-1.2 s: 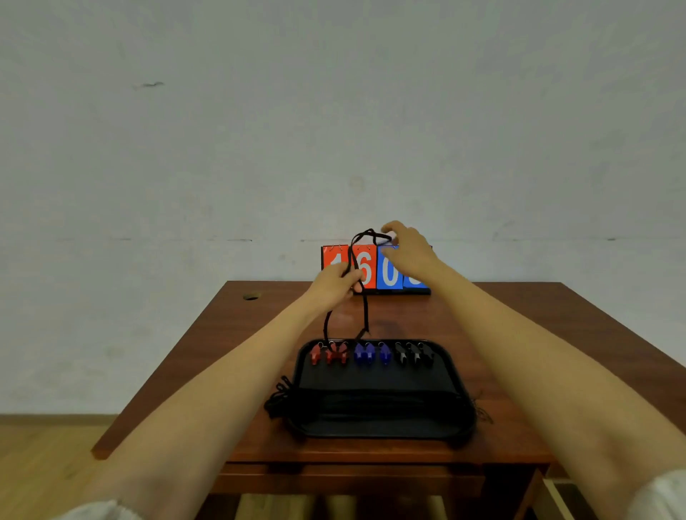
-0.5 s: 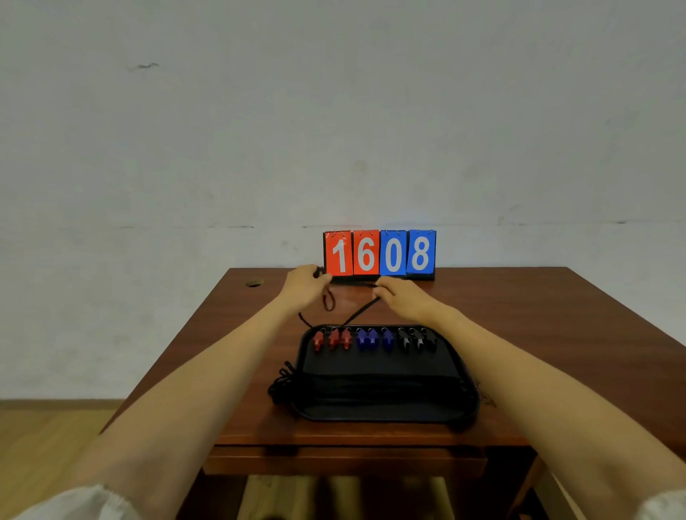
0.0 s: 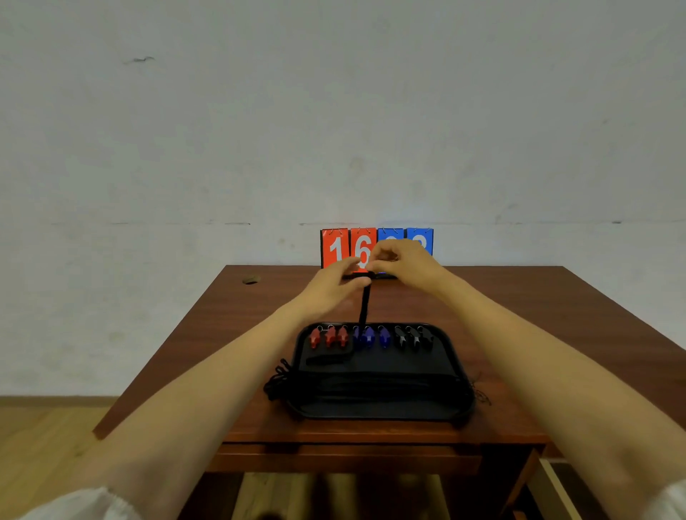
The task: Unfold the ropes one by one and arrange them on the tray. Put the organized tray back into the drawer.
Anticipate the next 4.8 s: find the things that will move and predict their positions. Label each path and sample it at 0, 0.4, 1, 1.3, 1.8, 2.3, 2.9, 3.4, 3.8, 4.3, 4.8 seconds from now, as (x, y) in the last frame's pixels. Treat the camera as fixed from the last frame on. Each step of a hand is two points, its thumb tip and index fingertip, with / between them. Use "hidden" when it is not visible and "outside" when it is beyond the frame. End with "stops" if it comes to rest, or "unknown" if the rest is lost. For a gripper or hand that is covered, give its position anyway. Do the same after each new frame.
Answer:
black rope: (367, 289) (360, 267) (378, 314) (383, 352) (381, 376) hidden hidden hidden hidden hidden hidden
black tray with whistles and ropes: (377, 370) (377, 370) (377, 370) (377, 370) (377, 370) (380, 369) (375, 363) (388, 360) (400, 366) (398, 373) (454, 408)
left hand: (369, 276)/(361, 256) (358, 266)/(361, 275) (306, 317)/(304, 318) (309, 345)/(310, 346) (304, 368)/(304, 368) (353, 397)/(346, 399) (352, 406)/(351, 401) (351, 370)/(326, 364) (345, 368)/(335, 357) (344, 356)/(344, 337) (381, 387)/(381, 374)
right hand: (366, 263)/(369, 263) (411, 241)/(412, 242) (456, 300)/(453, 300) (471, 343)/(471, 347) (471, 374)/(470, 378) (468, 368)/(460, 361) (454, 363)/(456, 360) (442, 394)/(458, 405) (463, 359)/(461, 358) (460, 362)/(462, 356) (516, 392)/(512, 381)

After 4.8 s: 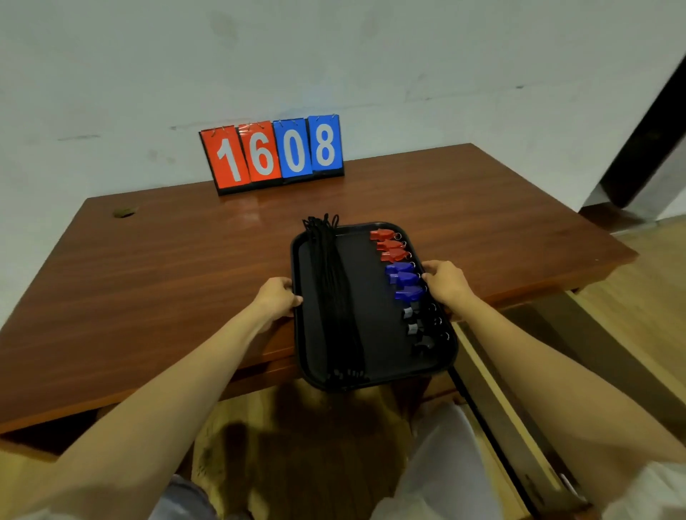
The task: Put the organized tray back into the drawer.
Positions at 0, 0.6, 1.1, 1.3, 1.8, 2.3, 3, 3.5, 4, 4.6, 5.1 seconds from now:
black tray with whistles and ropes: (370, 302) (582, 393) (650, 476) (636, 464) (600, 415) (578, 391) (553, 376) (533, 385) (527, 382) (524, 383) (543, 378)
left hand: (296, 300)/(297, 286) (486, 361)/(481, 343) (546, 428)/(538, 408) (537, 421)/(528, 404) (521, 387)/(510, 372) (511, 370)/(500, 355) (510, 366)/(492, 334) unknown
right hand: (426, 273)/(424, 264) outside/(657, 354) outside outside (685, 399)/(663, 382) (655, 378)/(636, 362) (628, 356)/(617, 354) (607, 355)/(599, 357) (590, 357)/(580, 356) (583, 367)/(576, 356) (595, 397)/(595, 377)

